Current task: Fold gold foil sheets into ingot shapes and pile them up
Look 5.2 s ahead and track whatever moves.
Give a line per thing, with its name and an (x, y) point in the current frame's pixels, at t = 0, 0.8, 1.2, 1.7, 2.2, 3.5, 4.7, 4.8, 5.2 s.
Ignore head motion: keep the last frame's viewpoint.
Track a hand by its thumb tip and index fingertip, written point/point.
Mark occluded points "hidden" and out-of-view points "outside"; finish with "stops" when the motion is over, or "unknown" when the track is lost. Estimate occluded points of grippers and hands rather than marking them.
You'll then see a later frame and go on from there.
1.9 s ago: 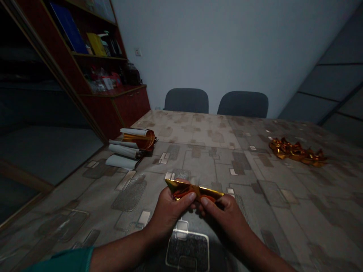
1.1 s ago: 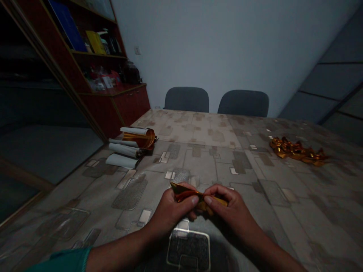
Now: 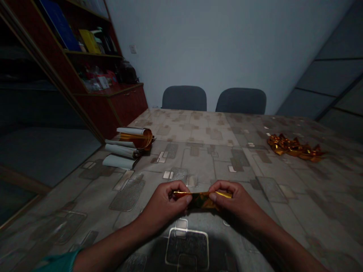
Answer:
folded gold foil sheet: (201, 199) (198, 218) (199, 213) (201, 206) (195, 197) (194, 197) (193, 194) stops
left hand: (195, 197)/(189, 200) (200, 211)/(199, 216) (200, 208)/(195, 209) (203, 205)/(193, 204) (196, 196)/(194, 193) (206, 209)/(198, 200) (202, 205)/(199, 200) (203, 203)/(202, 200) (203, 201)/(202, 201)
right hand: (208, 196)/(210, 200) (205, 213)/(204, 215) (208, 189)/(205, 181) (204, 198)/(207, 197) (206, 206)/(197, 202) (201, 213)/(203, 217) (204, 201)/(208, 208) (204, 202)/(208, 209) (200, 204)/(205, 211)

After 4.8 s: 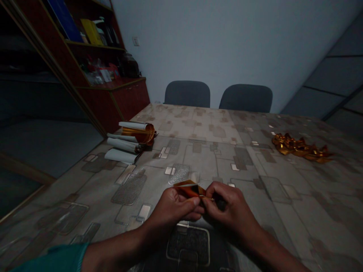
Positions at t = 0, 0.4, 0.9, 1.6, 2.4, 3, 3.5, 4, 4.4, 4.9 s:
folded gold foil sheet: (195, 190) (193, 191) (193, 193) (194, 193) (189, 187) (194, 193) (196, 192) (198, 191) (199, 188) (204, 182)
left hand: (205, 200)/(203, 197) (205, 199)/(204, 198) (205, 202)/(204, 200) (205, 200)/(204, 199) (199, 192)/(199, 194) (201, 196)/(198, 199) (202, 197)/(198, 195) (200, 195)/(194, 193) (200, 194)/(190, 190) (203, 200)/(203, 192)
right hand: (206, 199)/(210, 207) (202, 202)/(206, 208) (205, 206)/(211, 211) (204, 207)/(206, 208) (208, 206)/(205, 185) (200, 203)/(203, 201) (203, 201)/(205, 200) (205, 200)/(208, 199) (206, 197)/(211, 197) (209, 191)/(215, 193)

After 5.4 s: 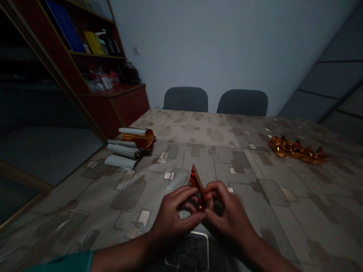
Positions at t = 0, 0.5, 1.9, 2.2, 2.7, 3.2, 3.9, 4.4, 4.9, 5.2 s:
folded gold foil sheet: (198, 189) (195, 188) (201, 200) (201, 214) (202, 218) (203, 217) (201, 201) (204, 197) (199, 196) (200, 206)
left hand: (203, 213)/(204, 194) (199, 195)/(194, 196) (201, 206)/(199, 202) (202, 213)/(203, 213) (198, 213)/(197, 221) (194, 216)/(197, 224) (200, 206)/(199, 205) (201, 200)/(195, 194) (197, 194)/(189, 189) (202, 201)/(194, 191)
right hand: (202, 206)/(204, 198) (201, 202)/(199, 202) (202, 203)/(205, 206) (209, 216)/(207, 219) (208, 213)/(208, 223) (204, 212)/(208, 214) (204, 205)/(203, 209) (202, 199)/(208, 204) (212, 205)/(200, 201) (206, 220)/(201, 220)

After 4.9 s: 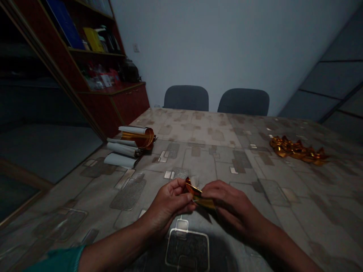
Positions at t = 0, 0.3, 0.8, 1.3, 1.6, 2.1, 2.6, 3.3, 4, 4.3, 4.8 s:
folded gold foil sheet: (200, 196) (201, 206) (197, 196) (197, 200) (197, 197) (199, 199) (199, 201) (198, 196) stops
left hand: (198, 194)/(190, 189) (202, 201)/(194, 191) (201, 202)/(195, 187) (197, 196)/(192, 185) (202, 204)/(196, 190) (203, 206)/(198, 191) (203, 207)/(199, 197) (202, 203)/(195, 195) (200, 203)/(194, 197) (200, 205)/(193, 197) (199, 202)/(192, 196)
right hand: (213, 206)/(201, 201) (206, 221)/(201, 221) (200, 205)/(198, 212) (211, 219)/(194, 205) (201, 212)/(202, 217) (206, 204)/(211, 215) (197, 210)/(205, 219) (205, 205)/(208, 207) (205, 205)/(206, 205) (203, 206)/(205, 205) (203, 208)/(204, 203)

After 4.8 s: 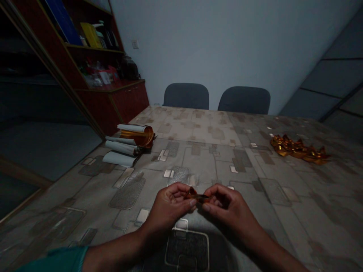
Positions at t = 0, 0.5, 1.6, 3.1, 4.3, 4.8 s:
left hand: (199, 201)/(192, 195) (199, 204)/(195, 200) (203, 201)/(196, 195) (200, 194)/(192, 195) (198, 192)/(197, 192) (198, 192)/(196, 190)
right hand: (203, 207)/(204, 203) (204, 206)/(205, 203) (203, 198)/(209, 203) (205, 199)/(209, 203) (208, 199)/(210, 207) (207, 201)/(210, 209)

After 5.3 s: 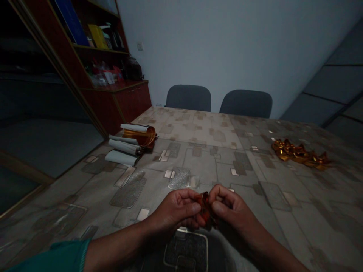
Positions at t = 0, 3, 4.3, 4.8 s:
folded gold foil sheet: (205, 209) (205, 205) (201, 217) (201, 219)
right hand: (211, 204)/(213, 209) (213, 206)/(206, 202) (204, 220)/(202, 200) (206, 214)/(210, 220)

